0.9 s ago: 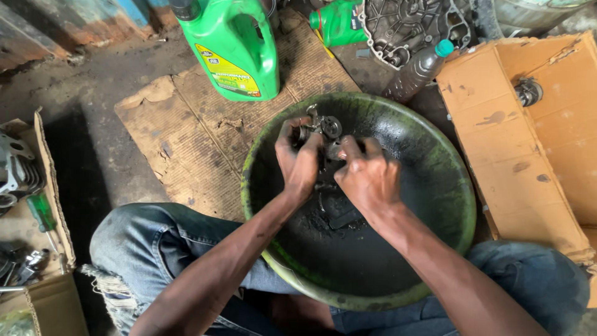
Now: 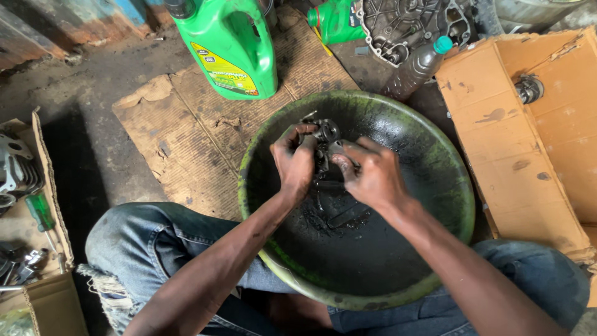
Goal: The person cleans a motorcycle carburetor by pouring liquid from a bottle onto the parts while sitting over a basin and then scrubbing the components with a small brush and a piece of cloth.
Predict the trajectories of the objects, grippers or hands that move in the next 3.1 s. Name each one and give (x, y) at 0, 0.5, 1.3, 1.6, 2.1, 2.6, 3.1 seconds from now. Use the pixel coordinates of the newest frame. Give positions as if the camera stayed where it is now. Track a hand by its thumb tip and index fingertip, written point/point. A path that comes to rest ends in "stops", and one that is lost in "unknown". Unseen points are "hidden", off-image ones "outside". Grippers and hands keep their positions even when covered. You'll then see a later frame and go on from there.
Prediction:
metal carburetor: (321, 143) (325, 141) (322, 147) (329, 167) (329, 171) (330, 172) (333, 162)
small dirty gray cloth: (337, 149) (355, 136) (369, 140) (346, 161) (341, 149) (333, 147) (368, 142)
left hand: (310, 136)/(315, 128) (309, 138)/(318, 125) (319, 135)/(309, 137) (326, 155)/(318, 148) (323, 172)/(312, 128) (331, 175)/(322, 130) (335, 189)/(309, 131)
right hand: (341, 158)/(336, 147) (370, 135)/(363, 123) (371, 144)/(377, 130) (358, 166)/(344, 153) (348, 157)/(347, 146) (352, 148)/(340, 136) (382, 147)/(372, 129)

